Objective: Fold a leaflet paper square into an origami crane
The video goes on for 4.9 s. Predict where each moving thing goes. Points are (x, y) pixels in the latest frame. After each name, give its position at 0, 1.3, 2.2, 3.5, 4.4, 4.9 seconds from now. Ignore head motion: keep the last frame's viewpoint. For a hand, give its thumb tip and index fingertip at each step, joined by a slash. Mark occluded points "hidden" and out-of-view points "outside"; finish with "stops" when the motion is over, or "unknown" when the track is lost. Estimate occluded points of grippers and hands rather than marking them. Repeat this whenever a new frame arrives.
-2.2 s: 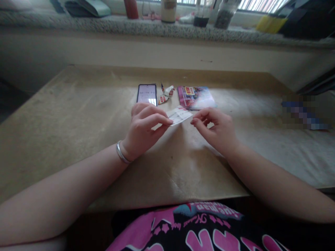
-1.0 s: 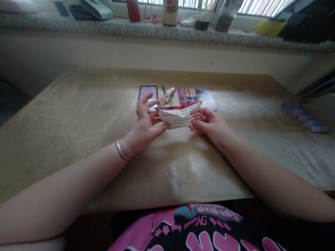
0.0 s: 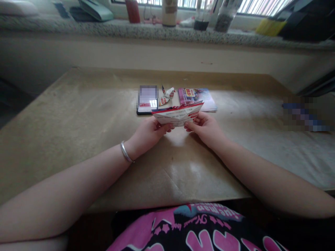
folded white and red leaflet paper: (178, 116) (178, 119) (178, 118) (178, 117) (178, 124) (179, 127)
left hand: (176, 126)/(175, 124) (176, 122)/(174, 122) (181, 126)/(176, 125) (177, 133)/(178, 126) (180, 126)/(176, 125) (180, 125)/(176, 123)
right hand: (183, 124)/(185, 119) (183, 121)/(184, 123) (176, 131)/(181, 126) (176, 134)/(177, 123) (179, 124)/(182, 126) (179, 126)/(183, 126)

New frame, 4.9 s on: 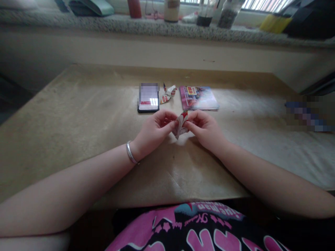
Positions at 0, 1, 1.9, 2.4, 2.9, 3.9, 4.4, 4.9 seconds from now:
left hand: (182, 123)/(178, 121) (183, 125)/(178, 124) (177, 130)/(179, 132) (176, 130)/(178, 130) (178, 128)/(179, 125) (181, 124)/(176, 129) (177, 129)/(177, 126) (175, 128)/(178, 119)
right hand: (181, 124)/(185, 124) (184, 125)/(186, 125) (184, 131)/(183, 131) (184, 129)/(184, 129) (181, 128)/(184, 121) (179, 129)/(182, 126) (181, 129)/(183, 125) (180, 128)/(180, 119)

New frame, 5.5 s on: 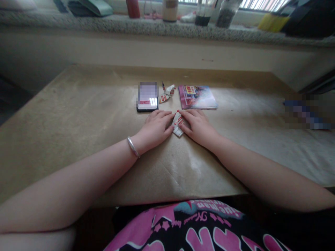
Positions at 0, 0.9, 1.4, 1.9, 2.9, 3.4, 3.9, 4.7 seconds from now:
left hand: (173, 126)/(174, 115) (173, 129)/(178, 123) (170, 137)/(181, 133) (171, 137)/(178, 125) (168, 136)/(175, 129) (167, 133)/(174, 129) stops
right hand: (180, 125)/(178, 114) (178, 134)/(180, 122) (179, 136)/(181, 124) (180, 129)/(180, 127) (183, 134)/(174, 128) (181, 130)/(171, 120) (175, 128)/(171, 114) (184, 134)/(175, 124)

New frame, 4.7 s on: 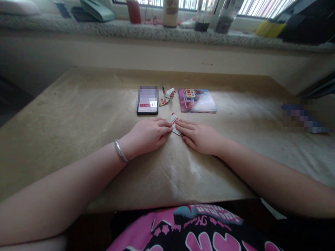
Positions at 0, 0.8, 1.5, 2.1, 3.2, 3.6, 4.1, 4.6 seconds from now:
left hand: (165, 134)/(173, 130) (168, 130)/(172, 128) (168, 130)/(166, 132) (168, 129)/(171, 127) (164, 130)/(163, 131) (161, 128)/(157, 130) stops
right hand: (183, 137)/(174, 127) (179, 135)/(177, 131) (181, 130)/(181, 132) (180, 130)/(178, 126) (184, 131)/(185, 133) (188, 131)/(188, 133) (189, 129)/(188, 130) (184, 131)/(187, 133)

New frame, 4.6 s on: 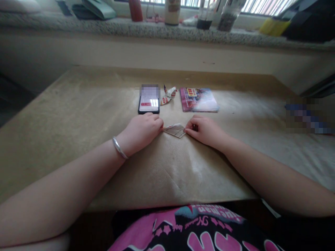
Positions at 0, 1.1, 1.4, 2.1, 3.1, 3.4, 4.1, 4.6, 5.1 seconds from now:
left hand: (162, 127)/(157, 129) (169, 123)/(168, 125) (169, 125)/(168, 125) (170, 128)/(170, 130) (163, 131)/(167, 134) (161, 127)/(164, 130) (159, 125)/(162, 127) (153, 124)/(155, 128) (164, 125)/(165, 123)
right hand: (186, 130)/(189, 132) (184, 126)/(182, 123) (183, 126)/(182, 125) (181, 127)/(181, 129) (188, 129)/(183, 131) (188, 131)/(184, 132) (187, 133)/(177, 130) (190, 135)/(182, 133) (184, 139)/(178, 133)

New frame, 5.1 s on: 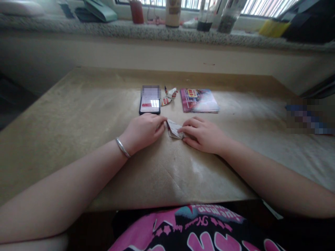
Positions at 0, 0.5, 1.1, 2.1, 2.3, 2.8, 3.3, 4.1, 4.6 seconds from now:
left hand: (165, 126)/(166, 124) (171, 132)/(170, 132) (169, 133)/(169, 132) (166, 138)/(172, 131) (165, 137)/(171, 130) (166, 139)/(174, 133) (162, 135)/(174, 134) (165, 132)/(166, 132) (170, 129)/(169, 127)
right hand: (184, 139)/(179, 133) (182, 140)/(177, 134) (177, 134)/(174, 121) (179, 126)/(173, 117) (181, 127)/(176, 124) (183, 138)/(174, 136) (183, 136)/(178, 137) (185, 128)/(185, 130) (179, 127)/(179, 120)

